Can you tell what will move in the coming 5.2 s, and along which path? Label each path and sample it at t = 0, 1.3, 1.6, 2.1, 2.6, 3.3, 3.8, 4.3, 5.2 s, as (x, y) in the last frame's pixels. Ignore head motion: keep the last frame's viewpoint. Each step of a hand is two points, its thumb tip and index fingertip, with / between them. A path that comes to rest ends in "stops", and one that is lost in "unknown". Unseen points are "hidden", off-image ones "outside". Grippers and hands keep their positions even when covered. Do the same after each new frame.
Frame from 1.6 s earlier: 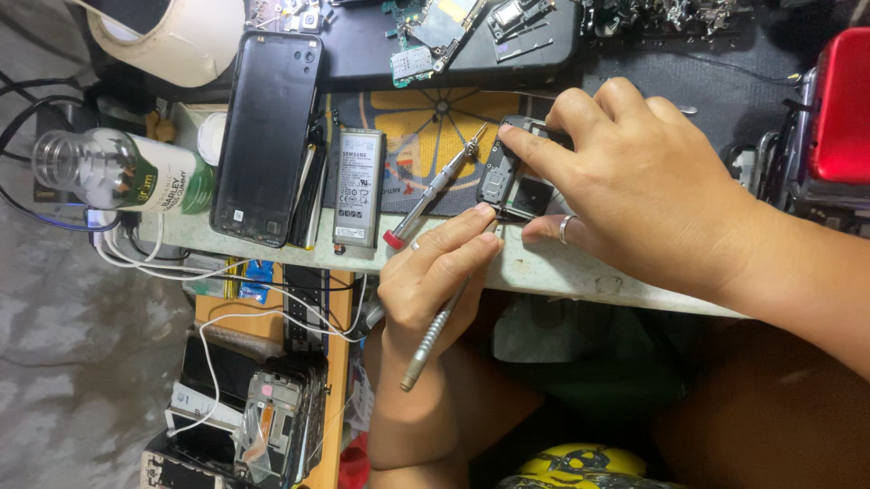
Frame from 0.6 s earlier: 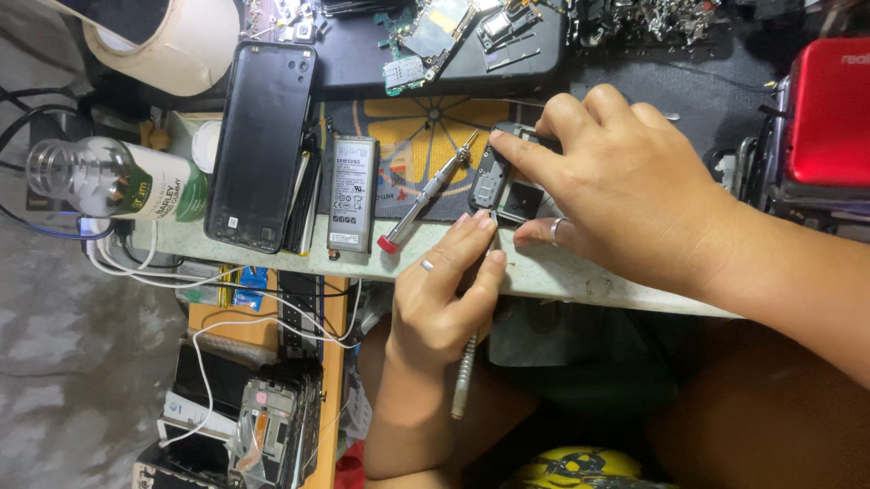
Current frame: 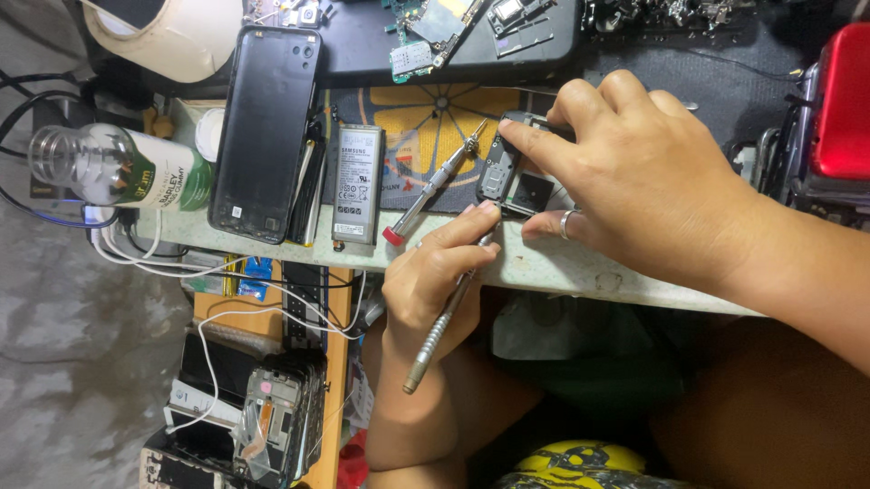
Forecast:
opened smartphone frame: (523, 181) (524, 181) (524, 179) (526, 182) (528, 184) (525, 179) (542, 199) (586, 223) (589, 222)
silver craft knife: (450, 307) (435, 296) (423, 290) (428, 257) (460, 181) (468, 341) (424, 268) (439, 271) (441, 274)
left hand: (486, 244)/(483, 244) (478, 239)/(457, 241) (482, 239)/(457, 241) (478, 223)/(461, 219) (487, 201)/(478, 183) (490, 256)/(474, 272) (483, 208)/(449, 205) (497, 212)/(465, 213) (497, 216)/(465, 214)
right hand: (535, 236)/(512, 123) (537, 236)/(521, 121) (540, 239)/(521, 123) (542, 240)/(521, 122) (541, 239)/(520, 121) (542, 236)/(521, 118) (528, 248)/(543, 115) (588, 170)/(567, 114) (583, 158)/(563, 115)

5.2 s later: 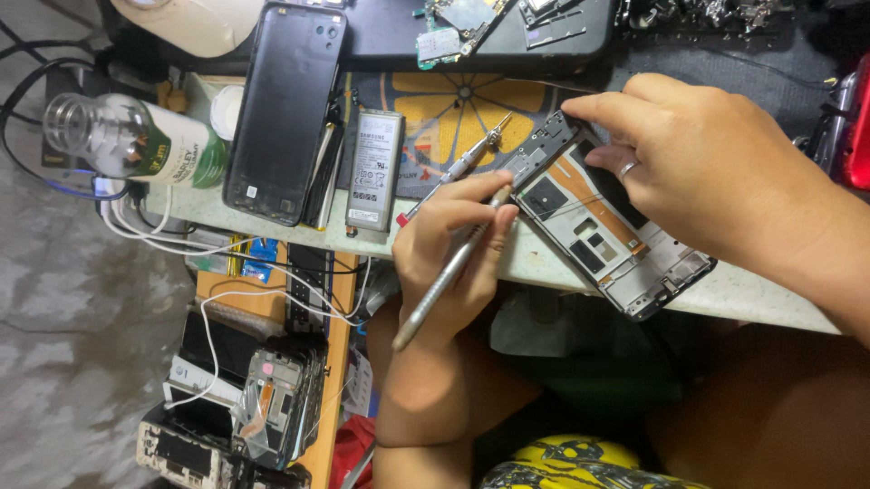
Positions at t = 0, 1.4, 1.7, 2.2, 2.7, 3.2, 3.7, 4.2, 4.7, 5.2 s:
opened smartphone frame: (605, 220) (566, 218) (561, 223) (519, 217) (518, 214) (521, 210) (525, 212) (526, 210) (522, 212) (520, 214)
silver craft knife: (455, 265) (598, 139) (561, 128) (624, 146) stops
precision screwdriver with red cap: (455, 171) (418, 194) (414, 200) (420, 198) (436, 180) (455, 167) (462, 177) (477, 171) (460, 173) (479, 174)
left hand: (515, 210)/(484, 206) (426, 204)/(366, 188) (415, 210)/(362, 214) (425, 200)/(375, 199) (445, 185)/(402, 178) (454, 175)/(415, 149) (480, 176)/(442, 164) (486, 171)/(445, 161) (480, 170)/(403, 164) (490, 168)/(441, 160)
right hand: (603, 155)/(586, 111) (593, 158)/(560, 136) (613, 154)/(562, 108) (518, 280)/(497, 173) (518, 272)/(489, 180) (518, 269)/(493, 180) (515, 270)/(491, 182) (524, 272)/(498, 181) stops

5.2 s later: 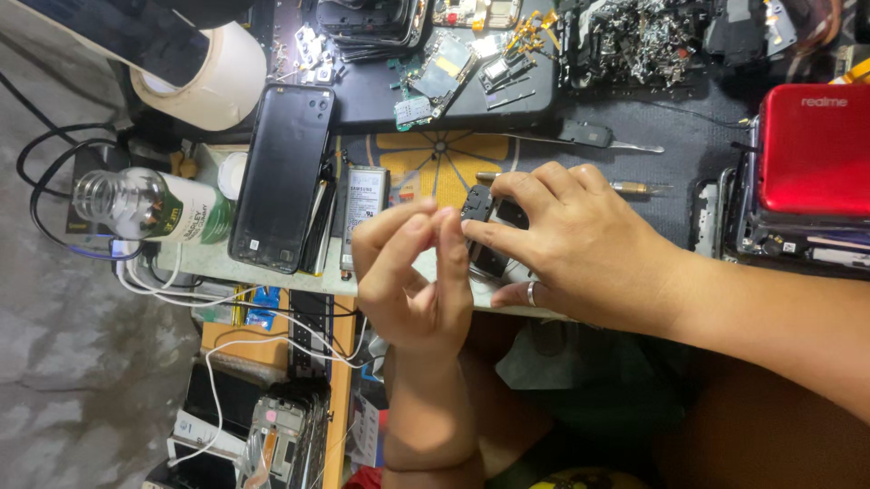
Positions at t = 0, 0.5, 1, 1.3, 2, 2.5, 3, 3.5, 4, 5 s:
opened smartphone frame: (492, 250) (494, 249) (498, 252) (499, 253) (496, 256) (497, 258) (498, 257) (487, 254) (491, 254) (543, 274)
precision screwdriver with red cap: (438, 221) (427, 216) (438, 221) (443, 220) (440, 218) (444, 218) (444, 215) (404, 212) (386, 222) (418, 242)
left hand: (455, 213)/(406, 211) (444, 217)/(389, 205) (457, 226)/(400, 211) (444, 224)/(406, 210) (437, 225)/(399, 203) (447, 222)/(403, 207) (456, 220)/(406, 206) (429, 216)/(361, 203) (400, 226)/(316, 217) (433, 247)/(352, 243)
right hand: (502, 306)/(469, 221) (504, 308)/(466, 222) (505, 307)/(465, 223) (503, 309)/(474, 224) (506, 308)/(477, 224) (506, 307)/(478, 227) (507, 304)/(479, 225) (503, 303)/(472, 224) (499, 296)/(481, 222) (489, 247)/(479, 225)

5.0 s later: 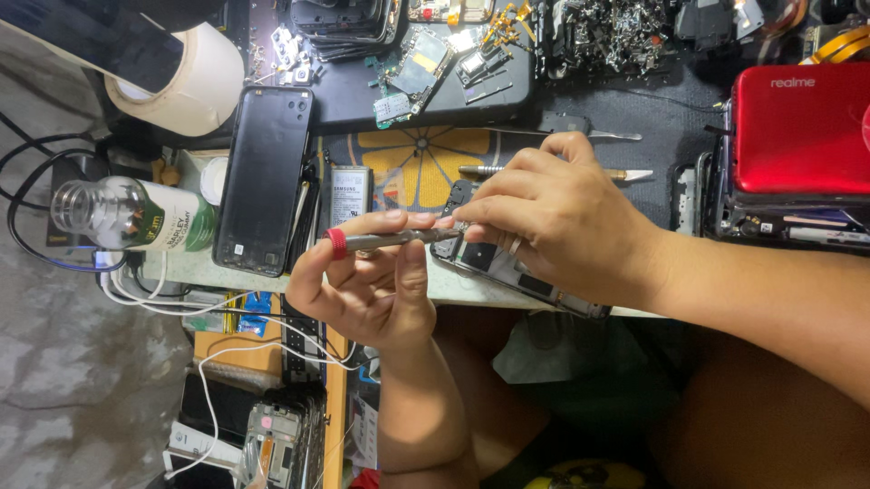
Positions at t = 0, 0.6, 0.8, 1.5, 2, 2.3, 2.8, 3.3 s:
opened smartphone frame: (514, 266) (514, 266) (514, 266) (486, 247) (519, 259) stops
silver craft knife: (557, 173) (557, 173) (557, 173) (557, 173) (517, 176) (493, 177) (410, 271) (367, 281)
precision screwdriver with red cap: (397, 239) (403, 244) (399, 245) (398, 197) (416, 202) stops
left hand: (415, 244)/(332, 243) (416, 251)/(335, 235) (416, 251)/(334, 242) (405, 232)/(395, 223) (417, 224)/(415, 210) (423, 223)/(412, 211) (401, 297)/(391, 271) (392, 289)/(380, 263)
right hand: (473, 242)/(461, 221) (477, 252)/(484, 238) (480, 250)/(486, 239) (476, 265)/(465, 178) (559, 165)/(573, 169) (530, 185)/(536, 165) (490, 246)/(484, 214) (518, 238)/(490, 227)

